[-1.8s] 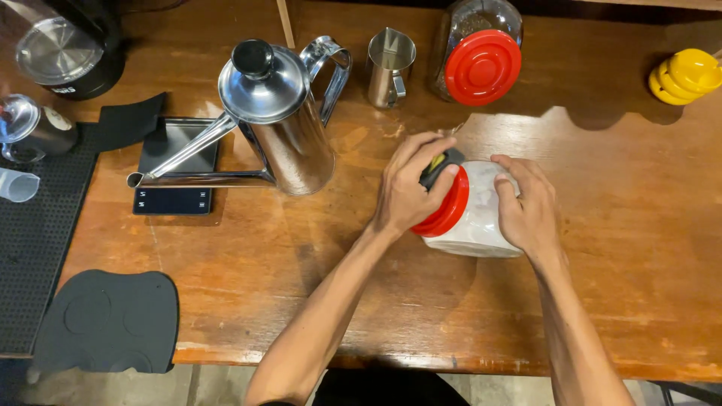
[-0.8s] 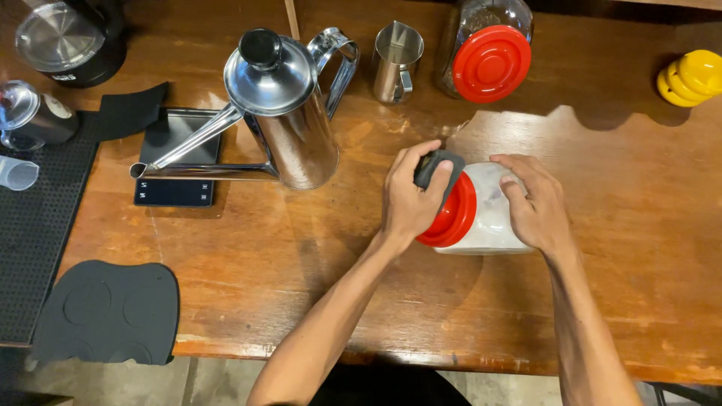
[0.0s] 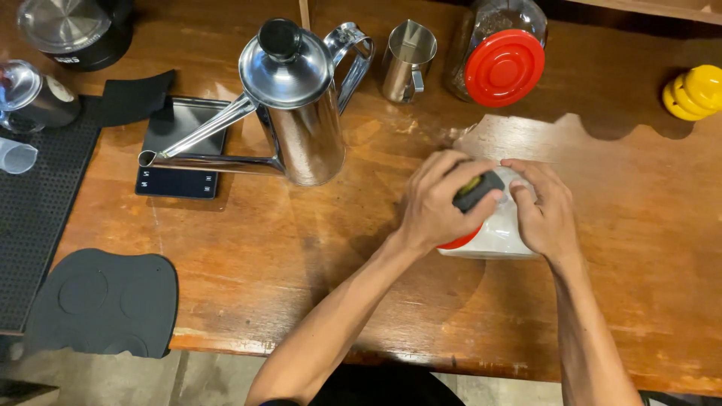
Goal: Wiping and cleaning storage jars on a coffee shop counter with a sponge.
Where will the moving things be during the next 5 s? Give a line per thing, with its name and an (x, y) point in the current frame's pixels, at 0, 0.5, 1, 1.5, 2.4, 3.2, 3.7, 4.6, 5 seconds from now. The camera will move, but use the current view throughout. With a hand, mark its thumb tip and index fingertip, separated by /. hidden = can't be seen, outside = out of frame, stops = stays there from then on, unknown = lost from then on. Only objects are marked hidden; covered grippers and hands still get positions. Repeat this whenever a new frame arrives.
red-lidded jar of white powder: (487, 214) (486, 213) (493, 218) (499, 223) (489, 217) (489, 216) stops
dark gray and yellow sponge: (477, 191) (459, 161) (479, 193) (488, 209) (459, 152) (439, 152) (418, 186) (413, 206) (427, 220)
left hand: (498, 192)/(494, 165) (473, 161)/(468, 137) (501, 200)/(504, 168) (513, 219)/(518, 195) (467, 141)/(462, 134) (441, 139)/(441, 139) (424, 179)/(420, 160) (426, 212)/(422, 199) (442, 231)/(447, 215)

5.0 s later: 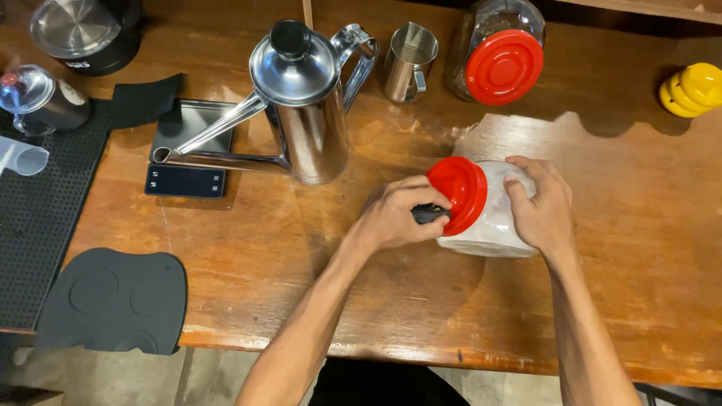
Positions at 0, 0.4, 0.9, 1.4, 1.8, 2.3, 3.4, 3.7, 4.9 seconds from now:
dark gray and yellow sponge: (429, 213) (458, 183) (453, 199) (430, 165) (413, 190) (444, 221) (438, 188) (435, 176) (434, 207)
left hand: (444, 223)/(448, 208) (477, 183)/(476, 172) (477, 195)/(474, 188) (442, 161)/(433, 156) (425, 187)/(416, 185) (462, 218)/(456, 214) (451, 183)/(448, 172) (448, 174)/(440, 155) (451, 207)/(445, 195)

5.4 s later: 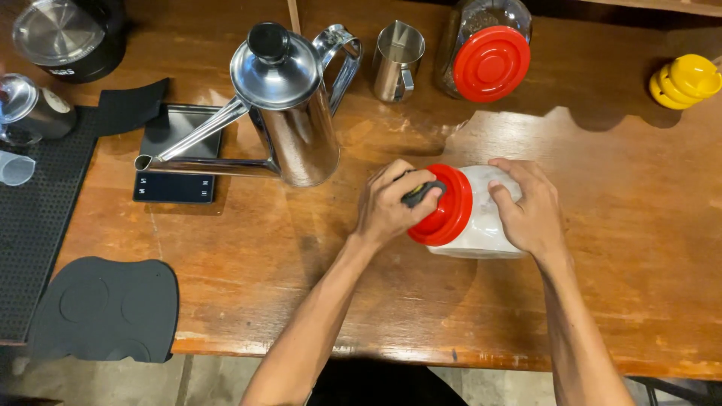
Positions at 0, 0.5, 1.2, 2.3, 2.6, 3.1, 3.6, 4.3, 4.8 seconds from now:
dark gray and yellow sponge: (423, 194) (407, 207) (436, 223) (468, 172) (453, 174) (434, 202) (441, 184) (455, 153) (394, 160)
left hand: (435, 188)/(434, 178) (423, 205)/(417, 197) (453, 228)/(450, 215) (493, 182)/(486, 168) (468, 172)/(465, 155) (462, 226)/(433, 173) (458, 195)/(447, 157) (467, 169)/(473, 129) (406, 165)/(393, 136)
right hand: (492, 185)/(488, 163) (494, 185)/(490, 163) (495, 184)/(491, 163) (498, 186)/(491, 165) (498, 186)/(491, 165) (492, 190)/(490, 161) (498, 184)/(494, 163) (510, 183)/(511, 172) (510, 176)/(510, 166)

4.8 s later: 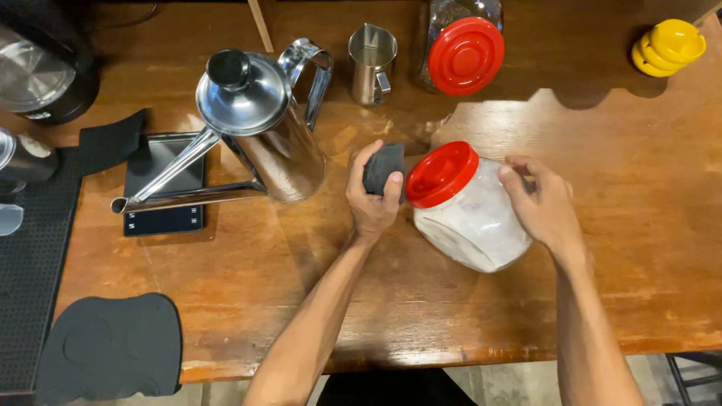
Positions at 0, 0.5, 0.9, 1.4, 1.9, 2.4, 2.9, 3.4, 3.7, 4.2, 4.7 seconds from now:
red-lidded jar of white powder: (468, 208) (481, 209) (484, 203) (480, 204) stops
dark gray and yellow sponge: (384, 168) (411, 185) (425, 153) (418, 164) (438, 193) (428, 167) (436, 173) (432, 200) (438, 196) (420, 205) (434, 187)
left hand: (396, 172)/(379, 143) (424, 190)/(410, 160) (434, 156)/(426, 128) (430, 169)/(417, 139) (445, 198)/(439, 169) (436, 165)/(438, 149) (447, 168)/(448, 153) (444, 206)/(442, 178) (445, 197)/(447, 172) (423, 196)/(423, 181) (440, 179)/(439, 162)
right hand: (504, 171)/(504, 161) (486, 178)/(480, 143) (498, 168)/(504, 137) (491, 177)/(495, 129) (487, 178)/(507, 140) (485, 182)/(491, 145) stops

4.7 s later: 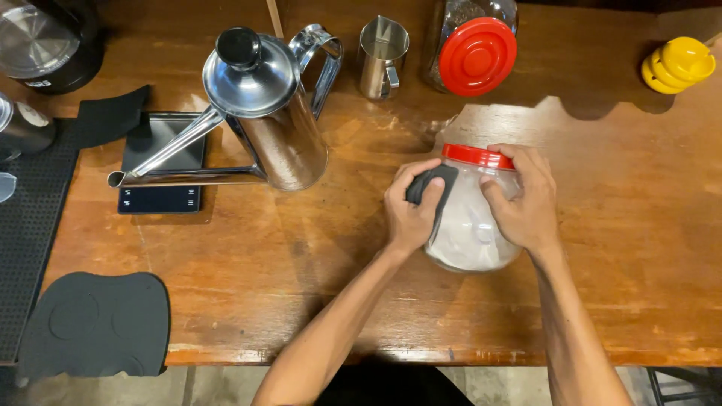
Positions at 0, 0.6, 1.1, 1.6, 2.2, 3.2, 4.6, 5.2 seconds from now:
dark gray and yellow sponge: (432, 186) (416, 208) (430, 168) (431, 199) (447, 189) (428, 176) (433, 213) (441, 179)
left hand: (439, 178)/(438, 162) (420, 206)/(419, 188) (436, 160)/(435, 145) (441, 199)/(442, 181) (464, 186)/(464, 173) (433, 167)/(440, 157) (443, 217)/(439, 197) (449, 175)/(451, 160)

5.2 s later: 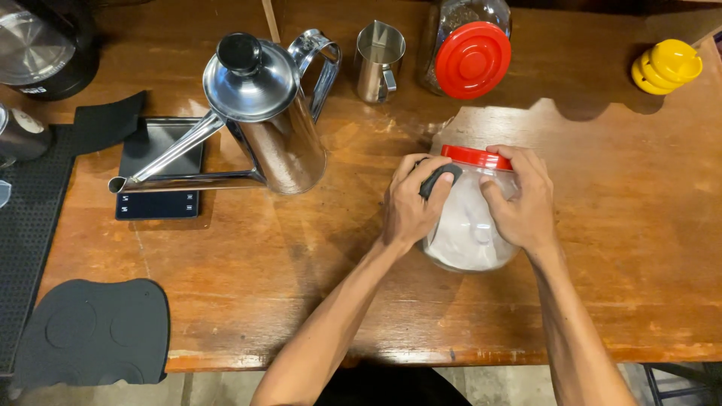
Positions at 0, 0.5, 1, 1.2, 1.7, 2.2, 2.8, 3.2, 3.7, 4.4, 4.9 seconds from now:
dark gray and yellow sponge: (440, 179) (432, 225) (449, 176) (444, 185) (425, 235) (426, 174) (417, 215) (436, 178) (449, 186) (476, 194) (505, 197)
left hand: (448, 175)/(450, 160) (446, 243)/(447, 221) (461, 177)/(462, 166) (456, 185)/(459, 171) (436, 249)/(436, 224) (429, 165)/(435, 155) (423, 211)/(423, 200) (449, 174)/(449, 163) (467, 184)/(467, 170) (490, 195)/(489, 184) (531, 222)/(531, 205)
right hand: (484, 181)/(489, 150) (485, 182)/(489, 152) (484, 182)/(488, 151) (484, 182)/(488, 151) (484, 181)/(489, 150) (484, 182)/(489, 153) (485, 181)/(490, 151) (485, 183)/(489, 153) (484, 185)/(489, 153) (518, 171)/(499, 146) (585, 153)/(501, 145)

